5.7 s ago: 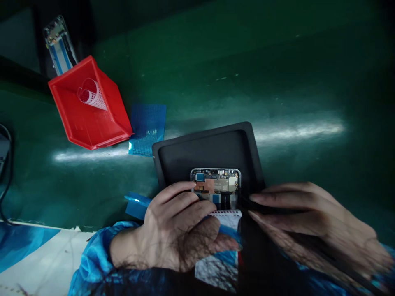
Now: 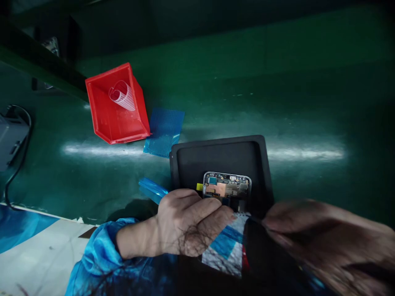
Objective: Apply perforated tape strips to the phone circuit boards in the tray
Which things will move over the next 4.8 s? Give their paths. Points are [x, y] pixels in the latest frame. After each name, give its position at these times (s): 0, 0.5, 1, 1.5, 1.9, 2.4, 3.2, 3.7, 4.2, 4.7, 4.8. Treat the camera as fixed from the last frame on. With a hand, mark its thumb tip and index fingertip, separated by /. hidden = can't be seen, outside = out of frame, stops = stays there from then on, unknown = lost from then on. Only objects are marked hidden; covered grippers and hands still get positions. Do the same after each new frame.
black tweezers: hidden [327, 205] [326, 224] [373, 236] [347, 290] outside [302, 244] [289, 236] [287, 200] [278, 206] [279, 212]
bunch of white, blue and red tape sheets: [225, 243] [226, 241] [227, 240] [224, 248] [204, 282] [197, 251] [211, 237] [211, 234] stops
black tray with open phone: [223, 201] [223, 201] [223, 201] [223, 201] [228, 212] [251, 16] [227, 26] stops
left hand: [216, 223]/[229, 215] [216, 223]/[228, 217] [213, 223]/[227, 215] [211, 227]/[226, 219] [188, 230]/[199, 226] [191, 219]/[194, 204] [208, 211]/[213, 206] stops

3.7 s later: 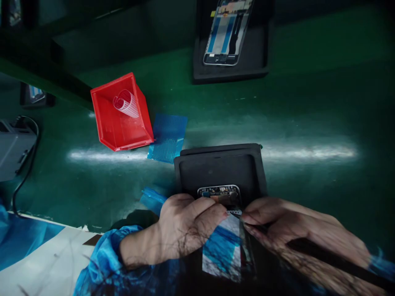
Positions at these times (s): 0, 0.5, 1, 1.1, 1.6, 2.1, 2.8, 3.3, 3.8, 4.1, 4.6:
black tweezers: [309, 248] [302, 208] [294, 215] [294, 222] [321, 231] [310, 266] [295, 276] [282, 253] [292, 248] [282, 237] [280, 240]
bunch of white, blue and red tape sheets: [222, 244] [222, 245] [220, 244] [220, 244] [220, 239] [232, 252] [224, 231] [222, 227] stops
left hand: [214, 220]/[222, 213] [215, 220]/[223, 214] [216, 220]/[222, 213] [216, 220]/[223, 213] [217, 218]/[225, 209] [222, 224]/[228, 208] [221, 230]/[232, 214] [218, 219]/[228, 208] [214, 212]/[224, 208] [213, 210]/[224, 208] [213, 209]/[225, 208]
right hand: [278, 250]/[277, 250] [252, 201]/[270, 206] [258, 205]/[259, 209] [251, 207]/[256, 211] [267, 211]/[267, 203] [264, 229]/[263, 218] [247, 234]/[237, 224] [244, 222]/[235, 210] [275, 239]/[273, 236] [284, 245]/[270, 239] [283, 244]/[266, 238]

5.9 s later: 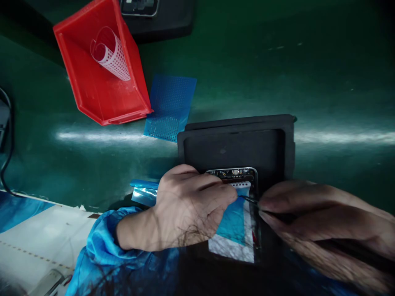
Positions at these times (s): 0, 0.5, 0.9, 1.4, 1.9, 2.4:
right hand: [291, 240]/[293, 238] [291, 234]/[298, 238] [286, 240]/[294, 248] [286, 235]/[302, 246] [293, 242]/[295, 240] [285, 240]/[293, 242]

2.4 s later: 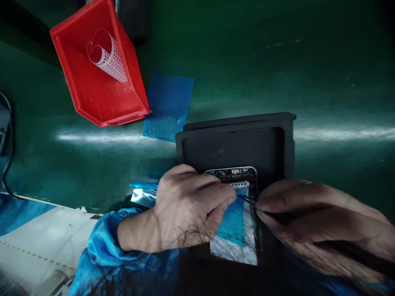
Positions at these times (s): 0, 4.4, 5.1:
black tweezers: [324, 243] hidden [380, 219]
left hand: [228, 200]/[235, 200] [217, 205]/[239, 202] [228, 209]/[238, 201]

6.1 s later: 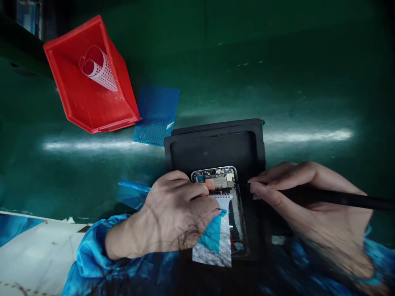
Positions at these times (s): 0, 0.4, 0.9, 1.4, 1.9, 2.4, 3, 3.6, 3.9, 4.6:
black tweezers: [318, 196] [316, 218] [356, 226] [303, 237] [384, 195] hidden [273, 235] hidden hidden [317, 215]
bunch of white, blue and red tape sheets: [213, 230] [212, 231] [209, 249] [196, 274] outside [202, 249] [217, 243] [217, 232] stops
black tray with open phone: [218, 194] [218, 194] [218, 194] [222, 201] [242, 173] outside stops
left hand: [211, 214]/[214, 211] [212, 216]/[216, 210] [208, 227]/[220, 221] [188, 238]/[202, 235] [173, 264]/[184, 266] [194, 228]/[208, 224] [215, 225]/[221, 215] [213, 220]/[225, 214] [216, 219]/[224, 215] [216, 217]/[224, 214]
right hand: [258, 190]/[275, 192] [270, 203]/[266, 205] [284, 200]/[293, 182] [271, 220]/[284, 185] [333, 174]/[353, 132] unknown

